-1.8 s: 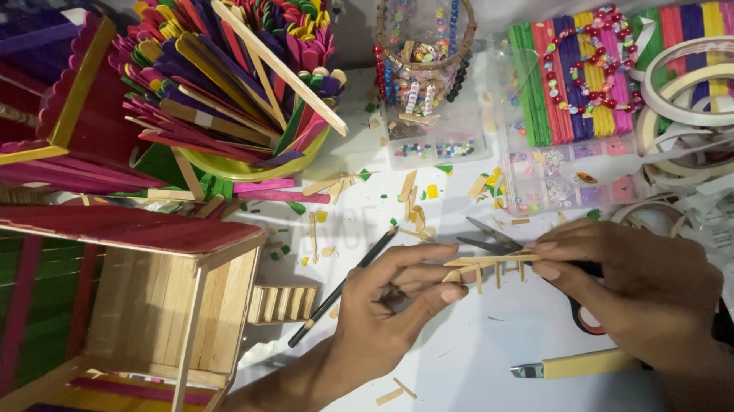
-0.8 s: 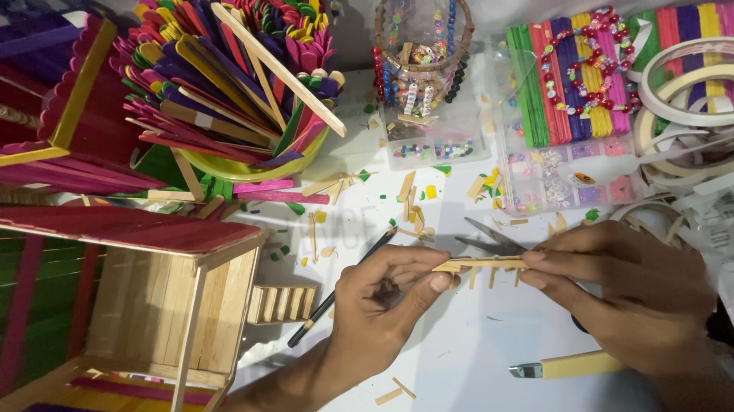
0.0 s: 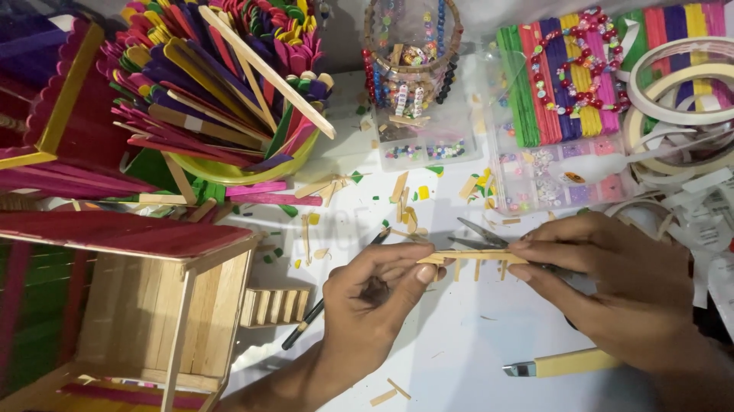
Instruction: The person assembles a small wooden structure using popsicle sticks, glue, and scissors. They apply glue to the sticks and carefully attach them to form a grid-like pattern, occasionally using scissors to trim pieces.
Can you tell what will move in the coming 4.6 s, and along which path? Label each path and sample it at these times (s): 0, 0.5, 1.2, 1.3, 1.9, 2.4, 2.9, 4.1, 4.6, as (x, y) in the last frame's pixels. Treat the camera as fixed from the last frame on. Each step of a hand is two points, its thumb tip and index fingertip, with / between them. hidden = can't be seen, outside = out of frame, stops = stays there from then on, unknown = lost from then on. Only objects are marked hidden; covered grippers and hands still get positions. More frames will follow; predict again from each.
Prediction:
wooden ladder piece with four rungs: (470, 263) (469, 255) (475, 280) (473, 282) (473, 267) (470, 272) (470, 274) stops
thin wooden strip with angled ends: (473, 256) (593, 237) (477, 273) (475, 276) (480, 271) (475, 265) (467, 269) (460, 271) (461, 273)
left hand: (428, 273)/(427, 251) (428, 271)/(428, 250) (455, 290)/(459, 267) (456, 291)/(461, 272) (433, 270)/(433, 255) (433, 275)/(432, 258) (442, 283)/(429, 263) (447, 280)/(445, 262) (444, 282)/(449, 274)
right hand: (519, 262)/(518, 245) (664, 270)/(628, 243) (489, 278)/(487, 278) (483, 282)/(479, 281) (504, 294)/(510, 257) (505, 283)/(510, 264) (508, 282)/(509, 267) (508, 272)/(504, 259) (501, 277)/(498, 262)

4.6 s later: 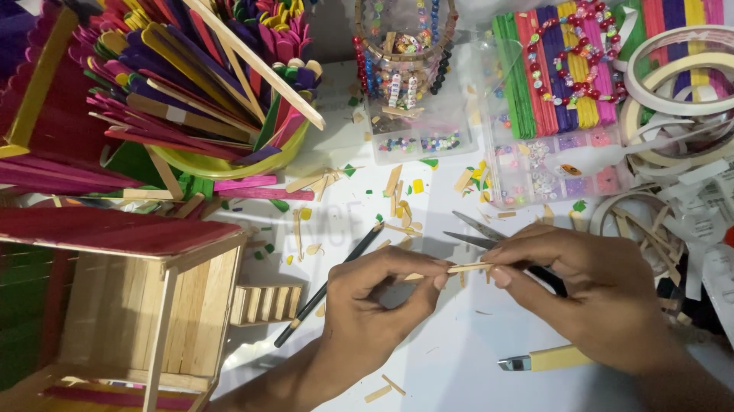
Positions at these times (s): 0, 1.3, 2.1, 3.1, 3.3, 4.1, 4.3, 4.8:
wooden ladder piece with four rungs: (461, 275) (469, 271) (473, 269) (462, 277) (457, 280) (430, 276) (425, 270) (424, 277)
thin wooden strip with angled ends: (456, 269) (471, 263) (473, 261) (460, 271) (455, 274) (435, 264) (442, 254) (492, 262)
left hand: (439, 279)/(445, 271) (432, 273)/(427, 257) (428, 273)/(424, 263) (443, 280)/(437, 268) (440, 283)/(425, 264) (445, 280)/(436, 259) (439, 278)/(431, 260) (433, 286)/(403, 258)
right hand: (497, 273)/(495, 258) (513, 259)/(515, 255) (526, 259)/(507, 246) (500, 271)/(497, 263) (494, 282)/(493, 265) (484, 280)/(485, 266) (490, 269)/(486, 258) (522, 286)/(521, 281)

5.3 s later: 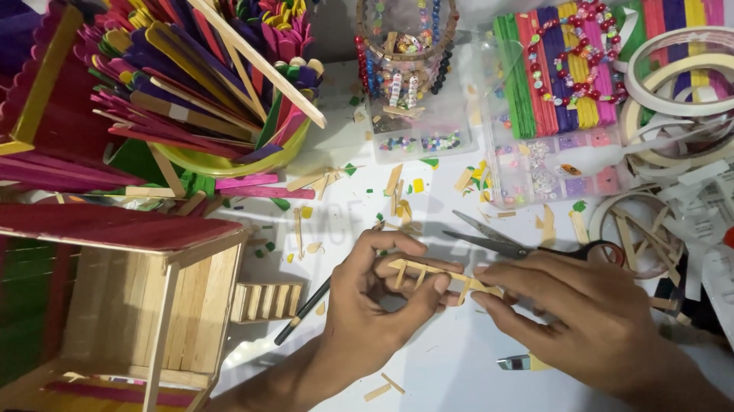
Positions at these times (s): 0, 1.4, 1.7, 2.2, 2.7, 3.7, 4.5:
wooden ladder piece with four rungs: (438, 278) (400, 241) (409, 244) (450, 286) (467, 305) stops
thin wooden strip with angled ends: hidden (468, 279) (464, 281) (562, 274) (466, 295) stops
left hand: (442, 285)/(421, 260) (417, 270)/(405, 229) (422, 274)/(412, 230) (460, 319)/(454, 269) (474, 329)/(468, 281) stops
right hand: (478, 293)/(488, 273) (502, 304)/(500, 277) (499, 290)/(498, 289) (588, 289)/(589, 278) (516, 302)/(512, 286) (515, 309)/(510, 289) (513, 306)/(505, 293)

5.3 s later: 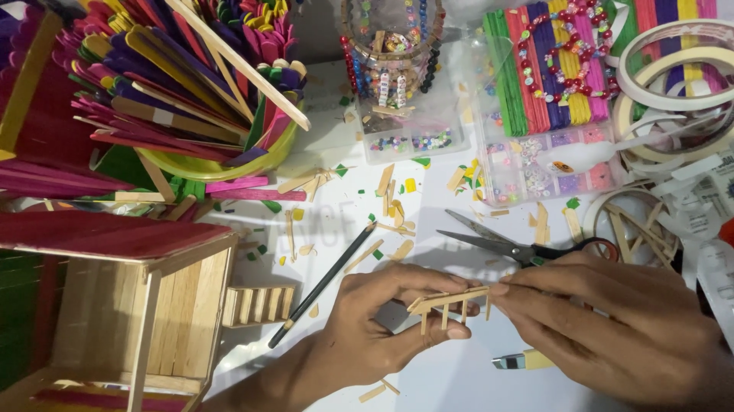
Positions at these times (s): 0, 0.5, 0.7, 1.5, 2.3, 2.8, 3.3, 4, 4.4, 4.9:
wooden ladder piece with four rungs: (454, 308) (454, 308) (454, 309) (455, 313) (457, 303) (452, 301) (460, 302) (463, 282) (460, 283) (461, 295)
thin wooden strip with angled ends: (452, 299) (452, 299) (452, 300) (453, 304) (450, 295) (445, 293) (454, 296) (462, 275) (459, 275) (459, 288)
left hand: (464, 334)/(455, 283) (464, 335)/(457, 285) (466, 336)/(458, 286) (469, 341)/(461, 293) (444, 302)/(446, 290) (437, 300)/(436, 291) (446, 305)/(446, 290) (431, 281)/(416, 267) (428, 281)/(410, 267) (437, 293)/(416, 273)
right hand: (507, 308)/(503, 290) (504, 303)/(500, 291) (504, 306)/(500, 294) (518, 307)/(521, 303) (506, 307)/(506, 292) (504, 301)/(499, 286) (497, 301)/(510, 287) (526, 267)/(517, 260) (567, 259)/(556, 250) (497, 289)/(492, 281)

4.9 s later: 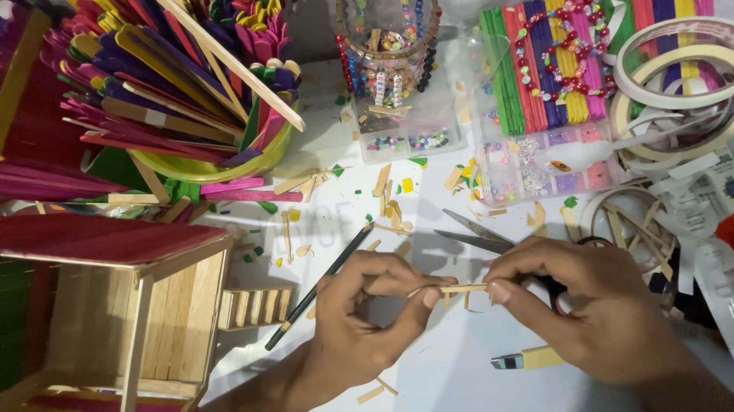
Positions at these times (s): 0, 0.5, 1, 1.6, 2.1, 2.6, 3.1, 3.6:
wooden ladder piece with four rungs: (459, 295) (456, 270) (461, 266) (440, 248) (439, 250) (444, 250) (435, 254) (442, 274)
thin wooden strip with angled ends: (456, 288) (458, 262) (485, 240) (463, 315) stops
left hand: (434, 294)/(412, 274) (416, 273)/(417, 266) (410, 263)/(419, 242) (385, 249)/(396, 226) (388, 252)/(393, 221) (416, 284)/(405, 226) (423, 282)/(422, 285) (432, 294)/(423, 317)
right hand: (495, 288)/(489, 280) (493, 264)/(486, 253) (522, 254)/(523, 230) (492, 315)/(497, 287) (507, 295)/(519, 270) (494, 261)/(491, 246) (478, 274)/(487, 260) (557, 191)/(606, 172)

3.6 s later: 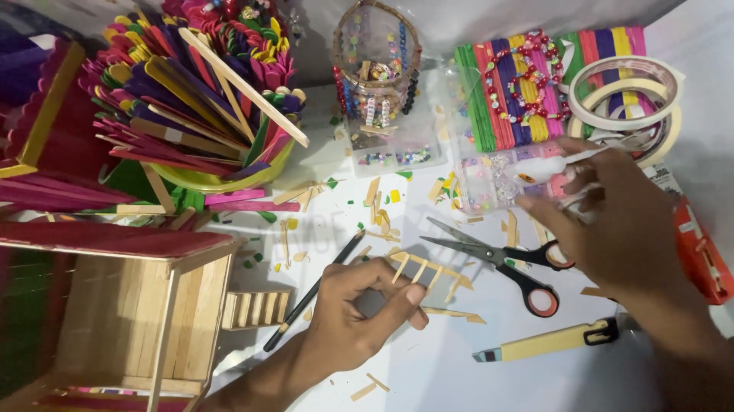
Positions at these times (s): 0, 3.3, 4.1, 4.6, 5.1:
white glue bottle with long nozzle: (540, 169) (602, 301) (606, 309) (601, 312) (597, 315)
right hand: (526, 199)/(565, 183) (587, 308)/(586, 301) (593, 316)/(578, 303) unknown

